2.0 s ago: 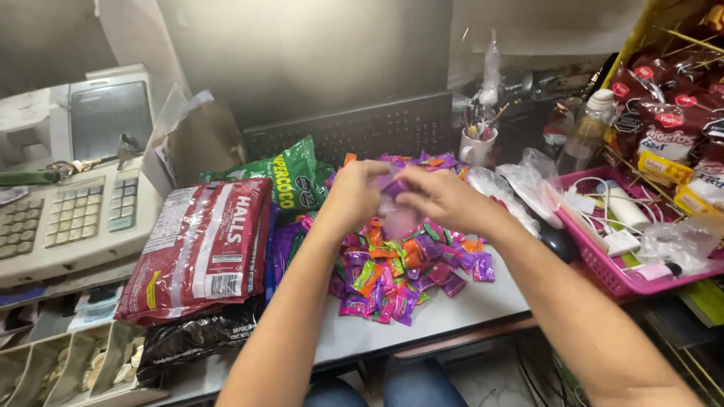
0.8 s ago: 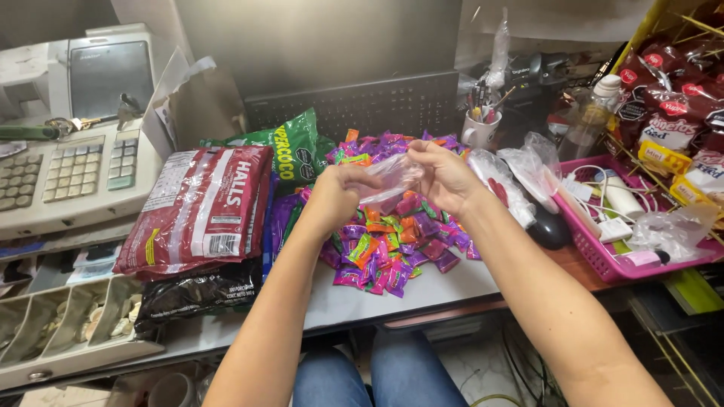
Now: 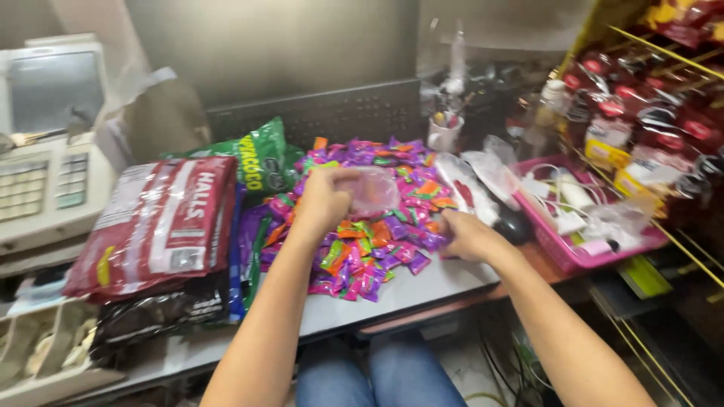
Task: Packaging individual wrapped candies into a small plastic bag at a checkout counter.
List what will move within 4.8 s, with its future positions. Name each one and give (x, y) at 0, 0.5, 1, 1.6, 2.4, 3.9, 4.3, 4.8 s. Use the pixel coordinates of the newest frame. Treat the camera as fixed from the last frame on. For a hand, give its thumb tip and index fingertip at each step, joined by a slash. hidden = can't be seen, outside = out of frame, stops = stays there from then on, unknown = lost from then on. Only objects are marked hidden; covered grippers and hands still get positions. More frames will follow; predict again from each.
small clear plastic bag: (371, 192) (372, 203) (369, 203) (363, 208) (355, 212) (347, 214) (354, 208) (368, 189)
left hand: (345, 195)/(362, 176) (368, 201)/(368, 165) (362, 205)/(353, 171) (369, 208)/(355, 175) (354, 212)/(344, 183) (339, 214)/(334, 185) (349, 205)/(344, 171) (364, 188)/(355, 153)
right hand: (441, 255)/(443, 233) (366, 193)/(366, 187) (415, 212)/(407, 198) (364, 208)/(360, 192) (382, 166)/(388, 142) (398, 174)/(394, 170) (349, 198)/(343, 183) (418, 233)/(411, 208)

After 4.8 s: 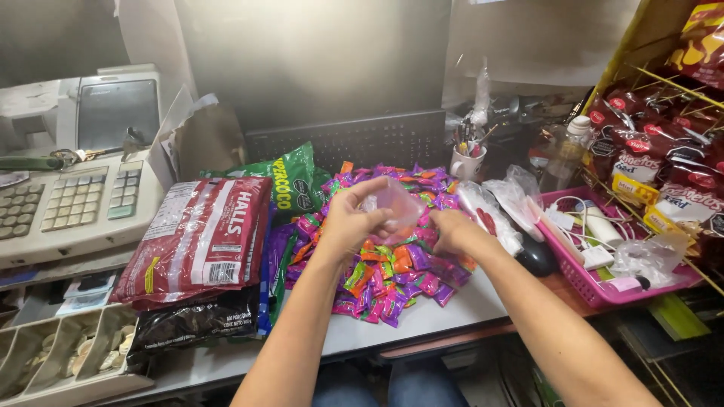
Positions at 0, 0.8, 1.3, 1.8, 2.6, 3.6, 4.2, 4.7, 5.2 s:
small clear plastic bag: (395, 211) (382, 230) (372, 231) (378, 229) (378, 231) (388, 215) (394, 234) (393, 227) (391, 227)
pink wrapped candy: hidden hidden (407, 224) (394, 190) hidden hidden hidden hidden hidden
orange wrapped candy: hidden hidden hidden (446, 229) (446, 229) (444, 227) (388, 199) hidden hidden
left hand: (391, 210)/(383, 176) (369, 227)/(367, 196) (362, 226)/(361, 199) (371, 224)/(368, 196) (369, 225)/(367, 199) (379, 211)/(374, 182) (386, 224)/(378, 195) stops
right hand: (439, 257)/(433, 232) (409, 228)/(406, 207) (419, 220)/(412, 217) (396, 184)/(394, 174) (447, 203)/(439, 196) (441, 240)/(450, 224) (389, 210)/(398, 194) (434, 230)/(434, 225) (439, 200)/(441, 189)

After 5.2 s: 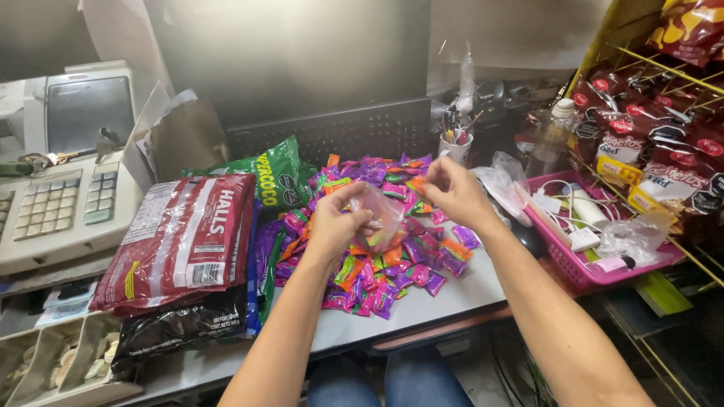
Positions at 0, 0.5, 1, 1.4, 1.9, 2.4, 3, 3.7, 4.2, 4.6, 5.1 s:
orange and green wrapped candy: (455, 250) (447, 243) (404, 188) hidden hidden hidden hidden hidden hidden hidden hidden
purple wrapped candy: (465, 236) (465, 236) (465, 236) (465, 236) (465, 236) (465, 236) (465, 236) (446, 258) (395, 205) hidden hidden
left hand: (370, 214)/(361, 185) (367, 215)/(359, 183) (381, 217)/(370, 180) (367, 218)/(358, 182) (377, 222)/(366, 184) (363, 215)/(354, 183) (371, 214)/(359, 180) (372, 216)/(360, 184) (386, 218)/(374, 184) (366, 214)/(355, 184) (380, 216)/(368, 183)
right hand: (427, 190)/(428, 179) (450, 256)/(452, 242) (400, 202)/(413, 191) (438, 234)/(452, 218) (400, 195)/(416, 171) (408, 163)/(409, 154) (444, 208)/(441, 205) (451, 273)/(449, 253) (386, 200)/(397, 180) (408, 260)/(406, 242) (403, 190)/(406, 168)

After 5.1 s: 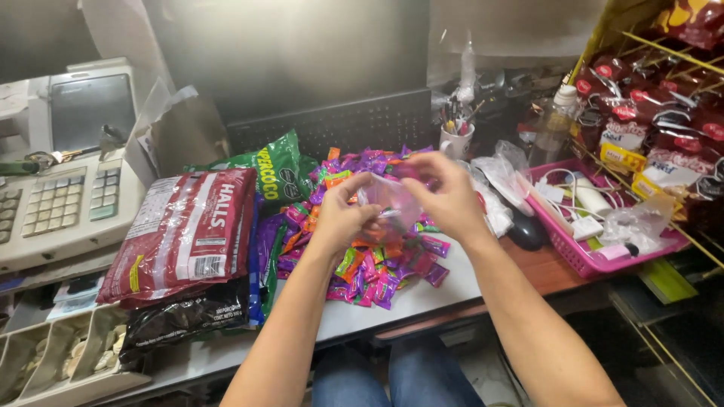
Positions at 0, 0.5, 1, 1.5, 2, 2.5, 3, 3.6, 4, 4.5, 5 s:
small clear plastic bag: (388, 213) (371, 208) (382, 210) (377, 212) (385, 216) (381, 219) (387, 220) (382, 222) stops
orange wrapped candy: hidden (392, 238) (389, 167) hidden hidden hidden hidden hidden hidden hidden hidden
left hand: (379, 207)/(368, 175) (358, 200)/(346, 171) (372, 204)/(364, 175) (361, 210)/(351, 183) (368, 213)/(357, 183) (362, 219)/(353, 189) (370, 216)/(361, 188) (364, 222)/(355, 191) (369, 220)/(359, 191) stops
right hand: (401, 180)/(404, 158) (383, 259)/(392, 237) (384, 173)/(394, 159) (407, 216)/(410, 200) (386, 157)/(389, 144) (400, 195)/(392, 190) (373, 182)/(371, 163) (416, 192)/(415, 181) (411, 184)/(415, 173) (407, 191)/(408, 178) (422, 203)/(416, 185)

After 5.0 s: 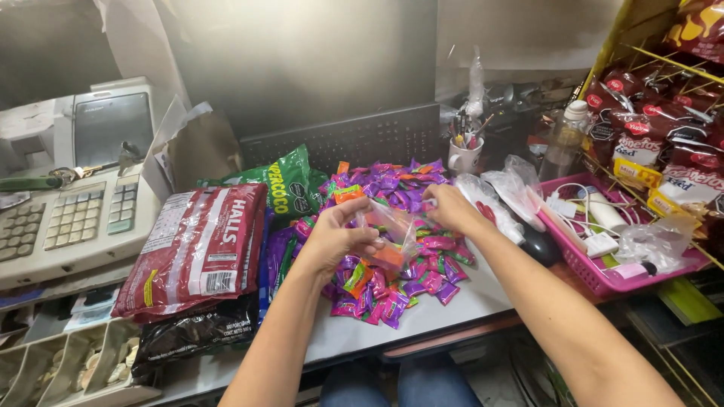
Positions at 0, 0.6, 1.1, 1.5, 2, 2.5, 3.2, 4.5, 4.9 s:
small clear plastic bag: (388, 236) (383, 206) (381, 215) (381, 227) (368, 228) (375, 224) (380, 231) stops
left hand: (378, 234)/(365, 203) (368, 208)/(354, 178) (371, 215)/(350, 189) (370, 217)/(351, 192) (356, 224)/(338, 201) (363, 220)/(345, 195) (374, 226)/(355, 200) (364, 226)/(348, 199) (367, 231)/(351, 201)
right hand: (430, 216)/(425, 199) (390, 175)/(391, 179) (402, 227)/(402, 217) (380, 194)/(376, 180) (415, 239)/(412, 231) (404, 183)/(402, 178) (405, 175)/(406, 164) (438, 257)/(440, 237) (424, 197)/(418, 185)

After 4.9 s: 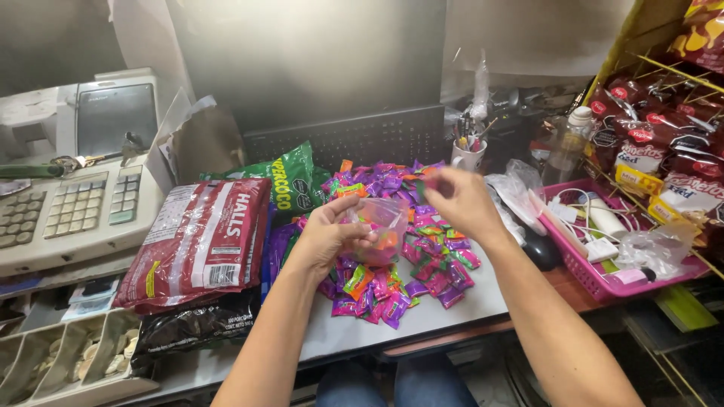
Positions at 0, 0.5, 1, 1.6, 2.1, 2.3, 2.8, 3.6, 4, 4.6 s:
small clear plastic bag: (379, 231) (376, 232) (365, 205) (363, 149) (391, 248) (380, 263) (405, 275) (391, 275) (379, 266) (381, 272)
left hand: (370, 230)/(354, 199) (360, 261)/(360, 233) (342, 203)/(334, 196) (326, 178)/(337, 172) (361, 224)/(361, 236) (371, 226)/(385, 239) (413, 245)/(403, 233) (396, 233)/(386, 235) (390, 239)/(374, 233) (367, 232)/(366, 236)
right hand: (428, 197)/(422, 185) (391, 222)/(394, 221) (399, 186)/(407, 186) (397, 155)/(417, 161) (409, 193)/(412, 197) (402, 213)/(399, 212) (378, 236)/(389, 243) (378, 235)/(381, 222) (385, 243)/(379, 211) (373, 229)/(364, 232)

